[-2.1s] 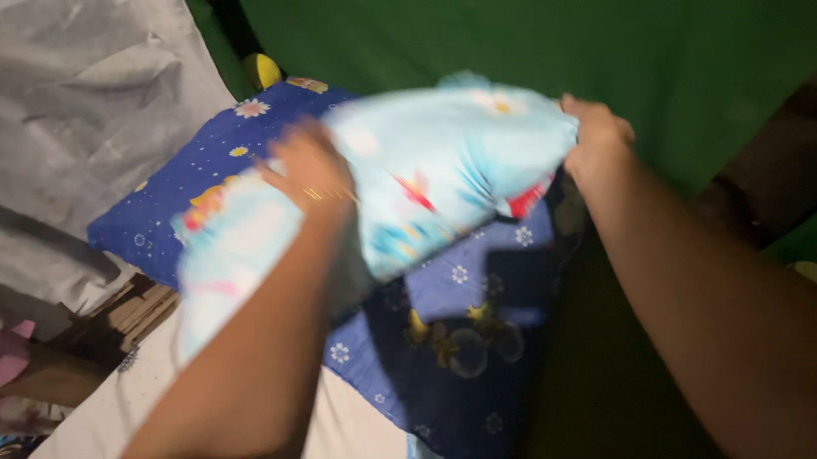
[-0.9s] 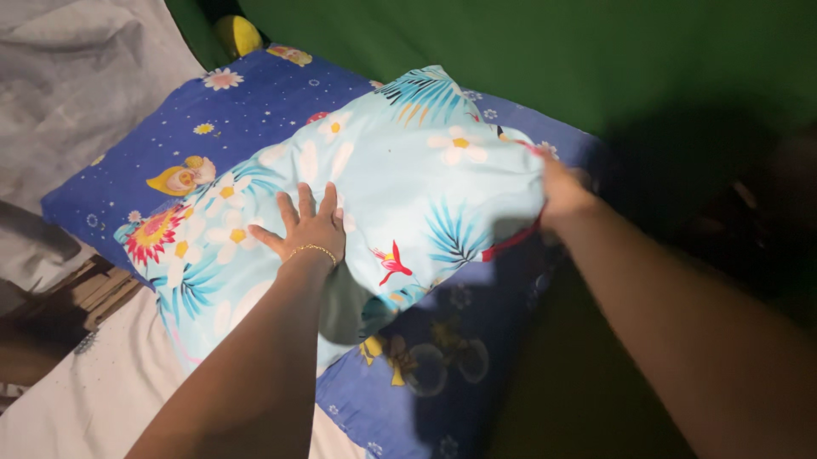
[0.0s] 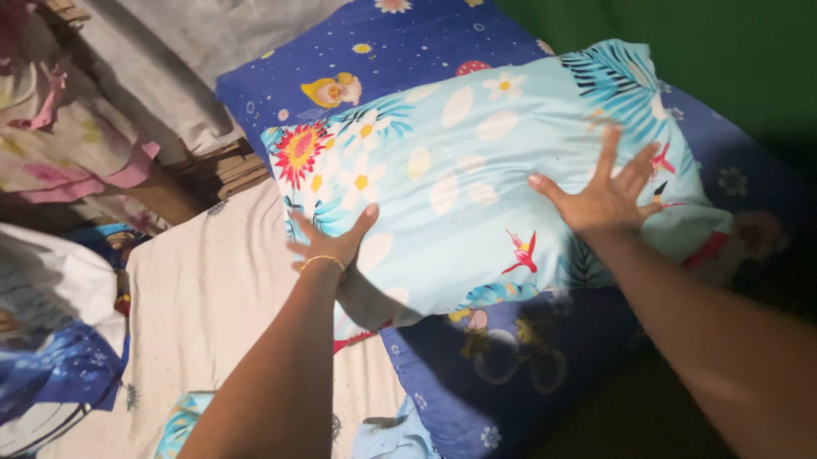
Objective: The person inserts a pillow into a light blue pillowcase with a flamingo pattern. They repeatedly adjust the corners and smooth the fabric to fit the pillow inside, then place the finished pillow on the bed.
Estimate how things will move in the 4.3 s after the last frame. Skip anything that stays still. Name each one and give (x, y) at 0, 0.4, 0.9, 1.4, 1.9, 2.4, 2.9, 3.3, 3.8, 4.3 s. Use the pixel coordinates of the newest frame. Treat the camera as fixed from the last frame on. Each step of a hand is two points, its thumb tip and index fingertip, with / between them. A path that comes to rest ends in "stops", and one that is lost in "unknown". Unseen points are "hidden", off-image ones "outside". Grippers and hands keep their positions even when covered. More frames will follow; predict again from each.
pillow in light blue flamingo case: (479, 191) (464, 189) (307, 237) (91, 343) stops
left hand: (375, 215)/(290, 214) (341, 217)/(310, 241) (146, 264)/(124, 277) outside outside (151, 274)/(108, 235) (247, 323)/(213, 277) (298, 373)/(258, 327) (261, 397)/(201, 364) outside
right hand: (530, 181)/(618, 127) (553, 160)/(606, 153) (388, 157)/(409, 157) (166, 238)/(203, 176) (221, 260)/(254, 202) (335, 299)/(383, 241) (440, 393)/(507, 349) (495, 447)/(572, 395) outside/(608, 390) outside/(547, 396)

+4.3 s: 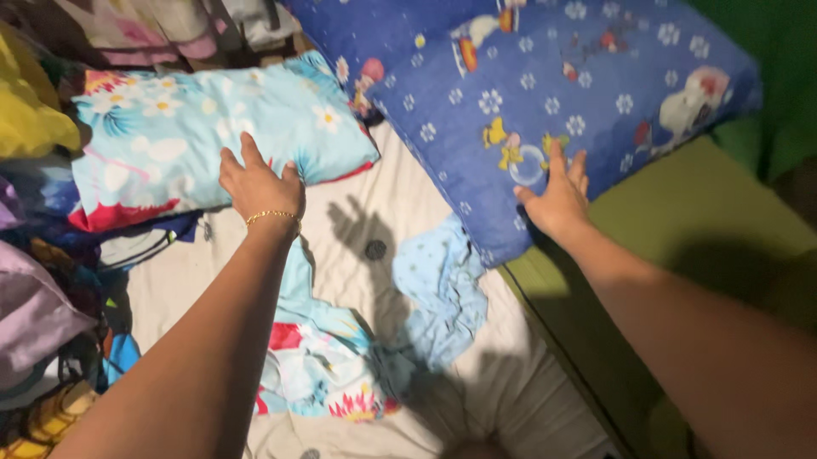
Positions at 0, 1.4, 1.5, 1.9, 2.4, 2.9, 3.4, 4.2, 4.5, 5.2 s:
mint green patterned pillow: hidden hidden hidden hidden hidden outside outside outside outside (298, 219)
left hand: (291, 169)/(242, 135) (241, 168)/(209, 126) (247, 166)/(215, 124) (283, 157)/(257, 113) (336, 156)/(314, 109) (388, 179)/(373, 128) (476, 238)/(475, 180) (526, 325)/(538, 269) (513, 317)/(523, 266) (517, 297)/(526, 249)
right hand: (516, 193)/(559, 140) (415, 215)/(470, 172) (418, 215)/(473, 173) (441, 218)/(501, 178) (455, 253)/(532, 210) (491, 290)/(587, 254) (585, 394)/(721, 391) outside outside (611, 349)/(687, 339)

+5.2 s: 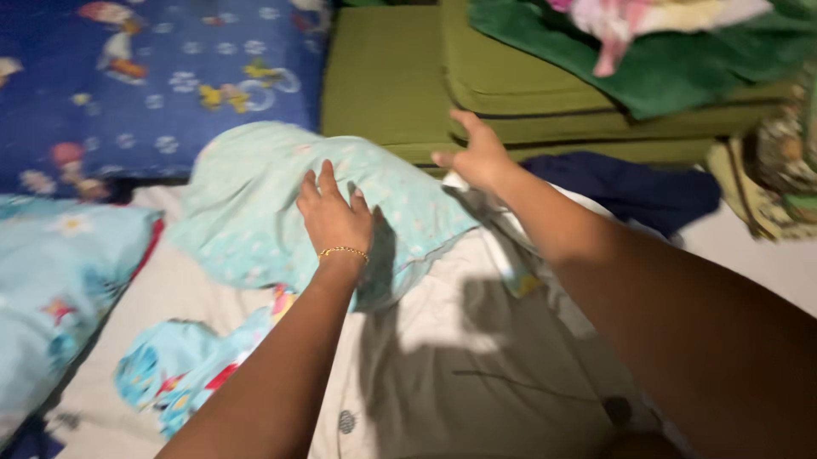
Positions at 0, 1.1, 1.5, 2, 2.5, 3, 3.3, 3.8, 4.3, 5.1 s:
light blue flamingo pillowcase: (198, 363) (198, 363) (198, 363) (198, 363) (198, 363) (198, 363) (114, 452) (147, 429) outside outside
mint green patterned pillow: (313, 210) (313, 210) (313, 210) (313, 210) (313, 210) (313, 210) (313, 210) (313, 210) (261, 228) outside
bunch of white clothes: (511, 236) (489, 265) (270, 227) (107, 306) (181, 351) (128, 321) (60, 140) stops
left hand: (357, 193)/(323, 160) (341, 238)/(308, 204) (273, 250)/(197, 209) (40, 283)/(13, 282) (160, 322)/(101, 313) (189, 345)/(131, 344) (165, 402)/(151, 395) (168, 369)/(174, 367) (49, 274)/(22, 261) outside
right hand: (434, 158)/(451, 109) (491, 233)/(515, 210) (244, 180)/(246, 148) (10, 257)/(47, 208) (266, 303)/(266, 252) (160, 222)/(147, 208) (176, 304)/(172, 241) (284, 245)/(285, 200) (287, 200)/(289, 188) outside

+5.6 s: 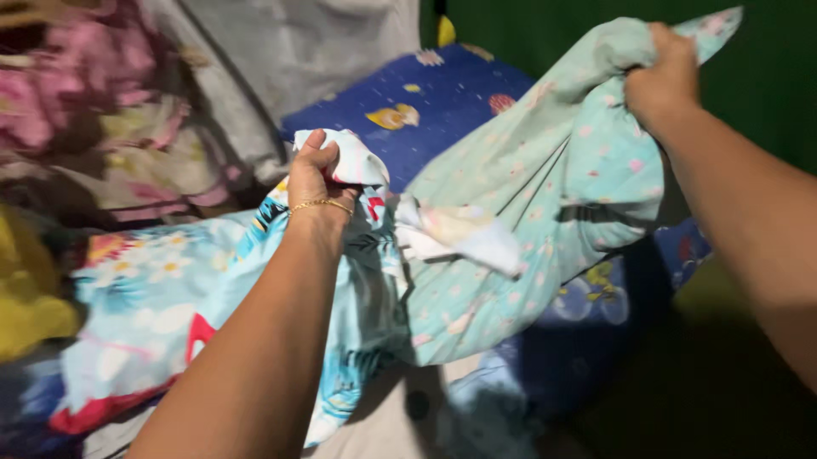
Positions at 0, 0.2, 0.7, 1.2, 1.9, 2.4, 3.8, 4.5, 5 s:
light blue flamingo pillowcase: (357, 293) (390, 282) (383, 305) (334, 350) (168, 445) outside outside outside outside
mint green patterned pillow: (543, 204) (565, 233) (553, 237) stops
left hand: (332, 152)/(320, 135) (374, 166)/(363, 154) (348, 198)/(317, 187) (276, 249)/(250, 230) (126, 221)/(145, 188) (316, 304)/(310, 289) (92, 308)/(87, 280) (135, 321)/(113, 291) (261, 296)/(250, 328)
right hand: (632, 69)/(621, 41) (553, 150)/(587, 108) (549, 204)/(577, 165) (413, 274)/(410, 231) (273, 313)/(272, 290) (337, 253)/(339, 269) (272, 373)/(278, 349) (354, 253)/(347, 261) (334, 350)/(333, 310)

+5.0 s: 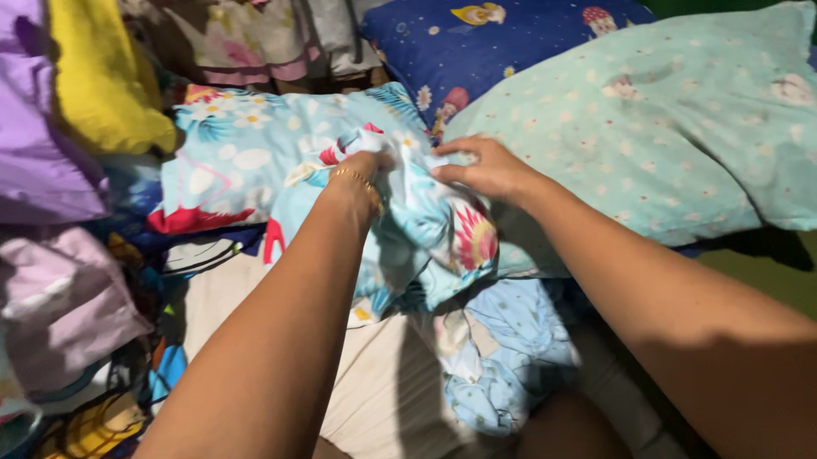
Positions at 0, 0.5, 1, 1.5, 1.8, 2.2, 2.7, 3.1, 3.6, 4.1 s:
light blue flamingo pillowcase: (402, 229) (391, 240) (388, 236) (371, 263) (371, 279) (377, 286) (373, 280) (358, 297) (306, 215) (221, 163)
mint green patterned pillow: (638, 134) (619, 144) (630, 88) (583, 159) (567, 169) (558, 194) (550, 156) (544, 194) (581, 192) (581, 192)
left hand: (379, 140)/(362, 170) (346, 156)/(333, 183) (343, 173)/(330, 181) (332, 183)/(318, 189) (344, 186)/(308, 183) (335, 195)/(327, 195) (347, 185)/(328, 195) (315, 149)/(305, 163) (173, 78)/(177, 82) outside
right hand: (441, 182)/(440, 158) (547, 193)/(541, 170) outside/(574, 8) (435, 170)/(431, 159) (426, 145)/(444, 99) (444, 202)/(471, 120) (468, 57)/(471, 51) (445, 137)/(448, 123) (352, 163)/(348, 132) (338, 99)/(317, 69)

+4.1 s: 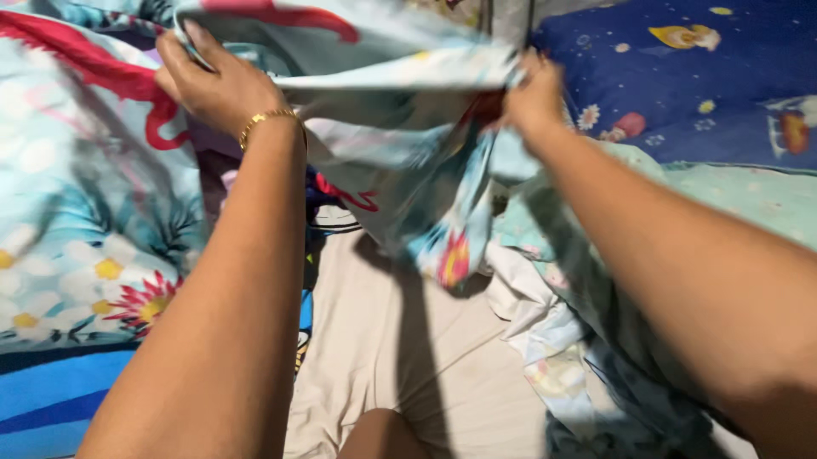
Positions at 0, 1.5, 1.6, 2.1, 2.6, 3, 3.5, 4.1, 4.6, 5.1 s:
light blue flamingo pillowcase: (396, 128) (491, 192) (497, 193) (413, 157) (352, 136) (408, 163) (417, 225) (429, 221) (352, 239) (359, 242)
mint green patterned pillow: (664, 236) (664, 236) (664, 236) (664, 236) (664, 236) (664, 236) (704, 238) (720, 225) (642, 240) (621, 237)
left hand: (193, 25)/(194, 36) (486, 203)/(443, 125) (502, 192)/(459, 122) (339, 87)/(349, 98) (285, 93)/(269, 105) (306, 155)/(294, 150) (386, 163)/(383, 179) (428, 159)/(427, 174) (441, 168)/(434, 176) (440, 174)/(437, 177)
right hand: (512, 94)/(503, 61) (567, 118)/(553, 90) (552, 101)/(540, 79) (448, 138)/(458, 138) (411, 100)/(408, 93) (508, 84)/(505, 84) (550, 248)/(595, 176) (645, 67)/(637, 64) (471, 200)/(476, 177) (491, 147)/(494, 157)

